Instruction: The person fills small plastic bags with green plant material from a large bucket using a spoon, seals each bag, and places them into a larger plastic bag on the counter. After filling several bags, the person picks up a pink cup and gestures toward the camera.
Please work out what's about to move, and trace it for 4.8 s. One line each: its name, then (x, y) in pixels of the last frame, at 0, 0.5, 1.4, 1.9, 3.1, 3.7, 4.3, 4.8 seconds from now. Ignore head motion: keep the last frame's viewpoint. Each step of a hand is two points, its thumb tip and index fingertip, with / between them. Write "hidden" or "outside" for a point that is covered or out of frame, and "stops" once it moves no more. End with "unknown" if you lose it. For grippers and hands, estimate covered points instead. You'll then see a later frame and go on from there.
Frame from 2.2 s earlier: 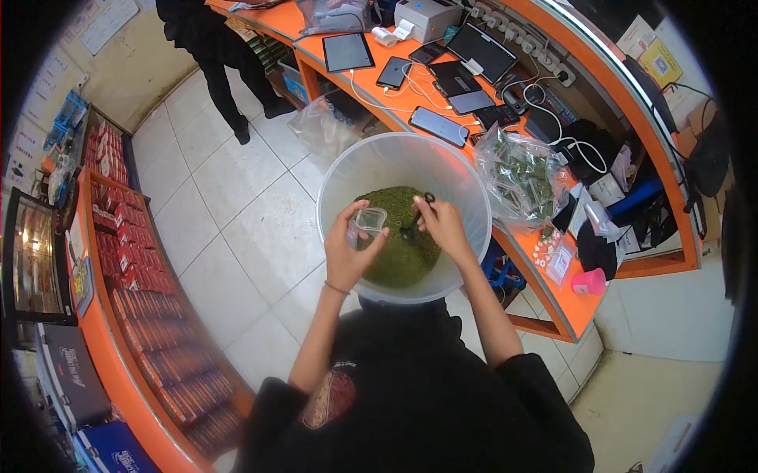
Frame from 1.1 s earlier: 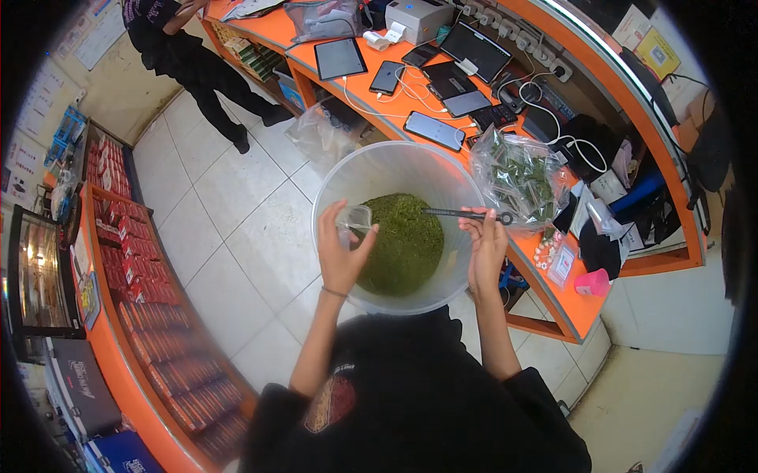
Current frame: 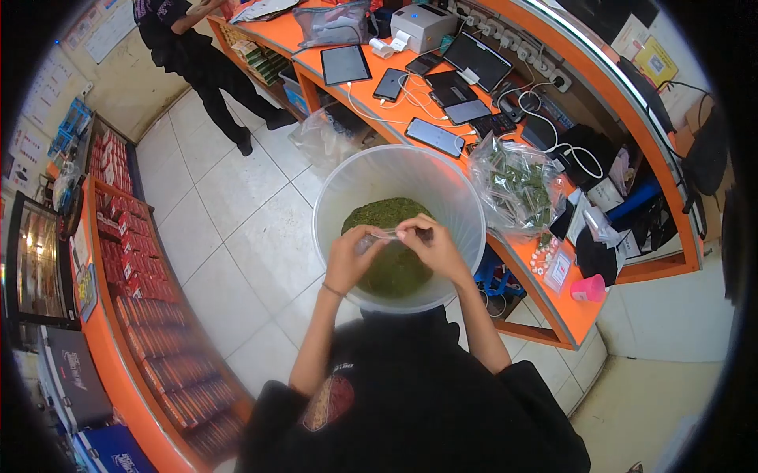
black long-handled spoon: (424, 236) (422, 245) (424, 262) (440, 243) (426, 240) hidden hidden (419, 249)
small clear zip bag: (384, 238) (388, 240) (385, 248) (398, 277) (392, 263) (394, 244) (370, 264) (396, 227)
left hand: (387, 241)/(381, 226) (379, 232)/(379, 231) (367, 223)/(366, 221) (381, 249)/(377, 242) (390, 258)/(384, 255) (391, 236)/(390, 227) (380, 230)/(376, 206) (383, 232)/(386, 227)
right hand: (398, 235)/(401, 226) (404, 238)/(404, 239) (409, 255)/(409, 255) (434, 227)/(432, 230) (410, 264)/(407, 259) (399, 251)/(400, 256) (385, 245)/(391, 240) (415, 228)/(413, 245)

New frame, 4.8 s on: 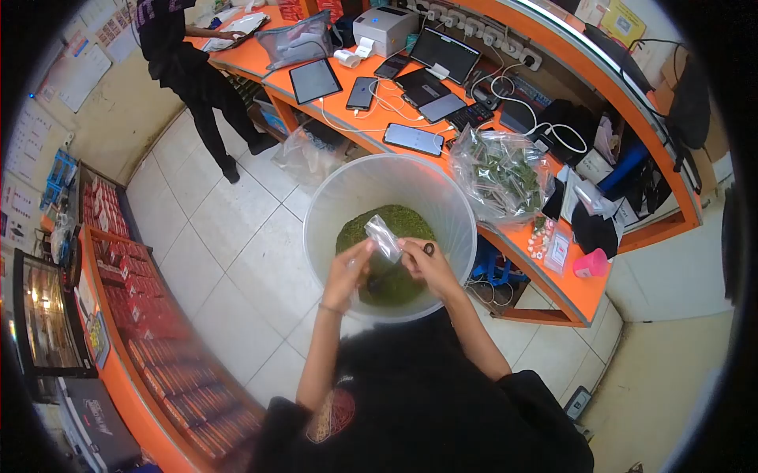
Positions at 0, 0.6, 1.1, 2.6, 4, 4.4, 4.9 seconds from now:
black long-handled spoon: (409, 258) (403, 255) (412, 257) (404, 248) (415, 236) (409, 232) (410, 262)
small clear zip bag: (383, 239) (378, 241) (382, 241) (378, 257) (331, 243) (347, 243) (348, 243)
left hand: (371, 246)/(374, 240) (379, 253)/(375, 251) (363, 239)/(352, 234) (393, 273)/(385, 238) (355, 242)/(319, 220) (367, 243)/(337, 218) (371, 245)/(333, 213)
right hand: (402, 237)/(402, 255) (383, 252)/(387, 243) (399, 244)/(401, 247) (392, 250)/(398, 238) (431, 210)/(418, 223) (435, 231)/(421, 229) (403, 264)/(408, 268)

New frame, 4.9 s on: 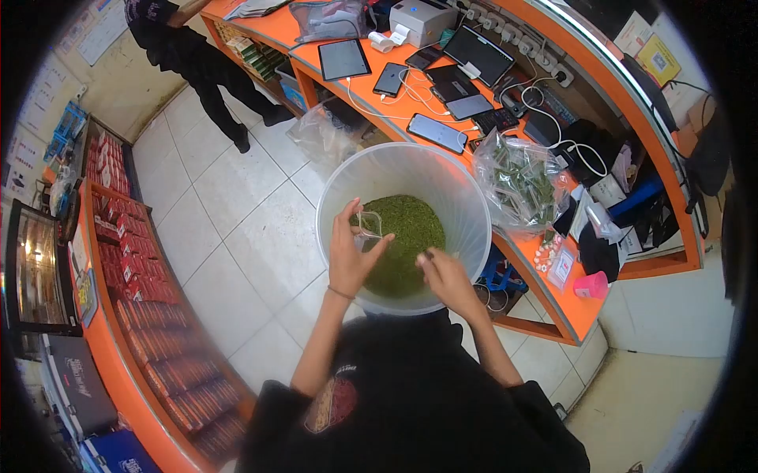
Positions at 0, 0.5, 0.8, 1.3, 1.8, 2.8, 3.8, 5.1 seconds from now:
black long-handled spoon: (426, 257) (420, 223) (433, 243) (434, 252) (428, 256) (460, 233) (440, 247) (423, 240)
small clear zip bag: (367, 228) (387, 242) (397, 237) (400, 247) (404, 252) (358, 262) (407, 229) (390, 244)
left hand: (390, 233)/(355, 195) (391, 244)/(380, 218) (385, 232)/(384, 229) (389, 232)/(389, 230) (401, 245)/(398, 241) (367, 227)/(354, 204) (403, 239)/(399, 228) (405, 254)/(396, 219)
right hand: (419, 258)/(423, 263) (404, 231)/(406, 225) (413, 236)/(412, 237) (415, 243)/(417, 242) (413, 251)/(414, 249) (482, 215)/(472, 214) (412, 242)/(419, 247) (406, 236)/(413, 241)

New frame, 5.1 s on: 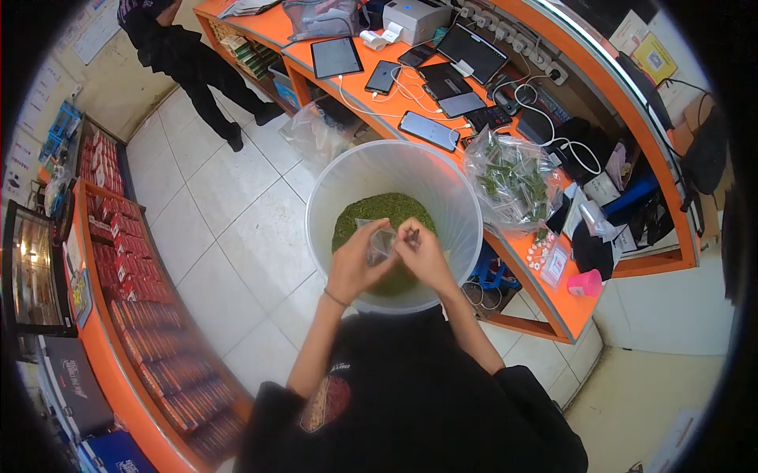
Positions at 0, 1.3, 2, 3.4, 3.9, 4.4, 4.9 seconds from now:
black long-handled spoon: (412, 238) (439, 224) (415, 255) (423, 233) (414, 234) (414, 227) (419, 242)
small clear zip bag: (379, 242) (363, 229) (362, 231) (389, 250) (377, 244) (385, 235) (388, 255)
left hand: (394, 252)/(385, 217) (381, 237)/(348, 191) (382, 236)/(354, 197) (384, 242)/(380, 235) (364, 221)/(367, 219) (378, 231)/(378, 229) (385, 238)/(383, 232)
right hand: (395, 234)/(403, 239) (468, 222)/(450, 220) (406, 256)/(411, 263) (400, 234)/(404, 232) (394, 231)/(395, 233) (394, 224)/(392, 225) (402, 243)/(402, 242)

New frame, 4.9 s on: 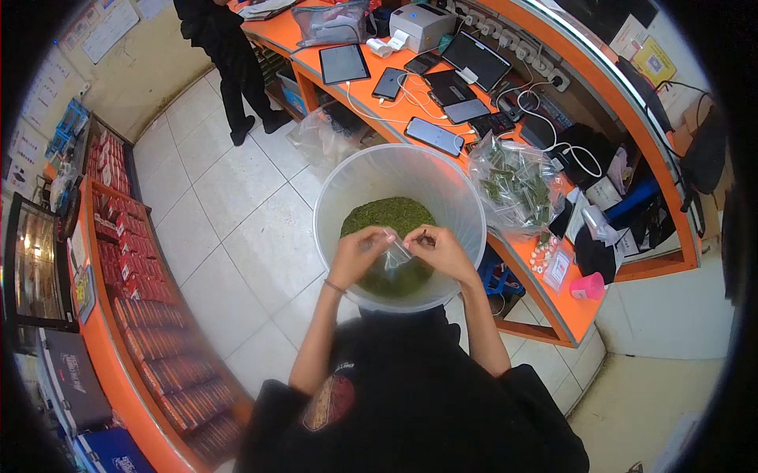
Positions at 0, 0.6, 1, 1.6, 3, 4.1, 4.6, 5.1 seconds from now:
black long-handled spoon: (424, 241) (408, 244) (413, 243) (416, 236) (440, 218) (408, 244) (419, 234) (420, 240)
small clear zip bag: (394, 253) (380, 229) (385, 236) (387, 241) (343, 225) (361, 228) (386, 233) (383, 243)
left hand: (391, 237)/(389, 231) (388, 235)/(387, 237) (378, 234)/(368, 237) (399, 252)/(388, 217) (365, 219)/(333, 200) (383, 231)/(356, 206) (382, 235)/(376, 222) (371, 219)/(370, 216)
right hand: (408, 242)/(407, 241) (392, 242)/(394, 243) (400, 234)/(407, 235) (400, 234)/(401, 240) (473, 199)/(454, 208) (405, 233)/(406, 237) (397, 224)/(399, 223) (398, 228)/(399, 232)

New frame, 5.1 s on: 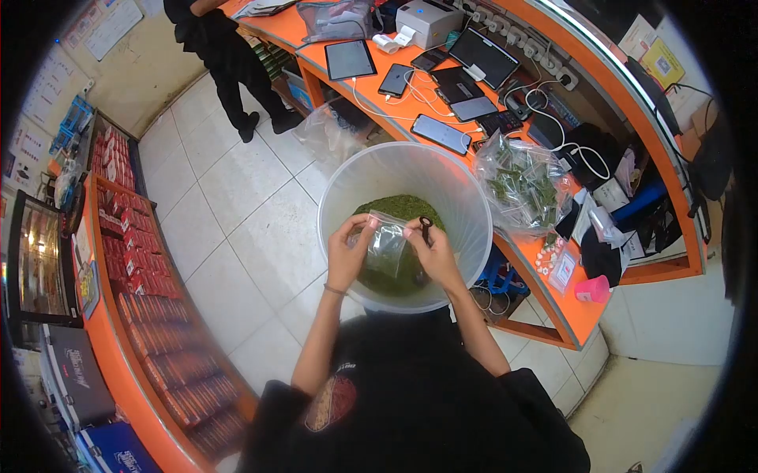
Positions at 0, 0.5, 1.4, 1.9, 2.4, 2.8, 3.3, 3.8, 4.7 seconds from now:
black long-handled spoon: (425, 241) (419, 238) (408, 258) (403, 246) (436, 247) (433, 250) (418, 242) (405, 251) (402, 227)
small clear zip bag: (387, 244) (387, 251) (392, 254) (379, 258) (406, 229) (410, 226) (379, 221) (380, 240) (377, 233)
small clear zip bag: hidden hidden hidden hidden (382, 265) (394, 281) stops
left hand: (376, 220)/(374, 216) (381, 227)/(382, 223) (395, 237)/(393, 228) (375, 233)/(366, 196) (381, 228)/(380, 212) (397, 235)/(401, 228) (389, 233)/(389, 230) (394, 248)/(385, 250) (388, 246)/(374, 211)
right hand: (403, 229)/(404, 233) (399, 235)/(402, 232) (397, 256)/(397, 248) (388, 242)/(389, 242) (422, 217)/(414, 222) (431, 216)/(422, 218) (398, 233)/(405, 226) (398, 248)/(406, 246) (386, 229)/(386, 216)

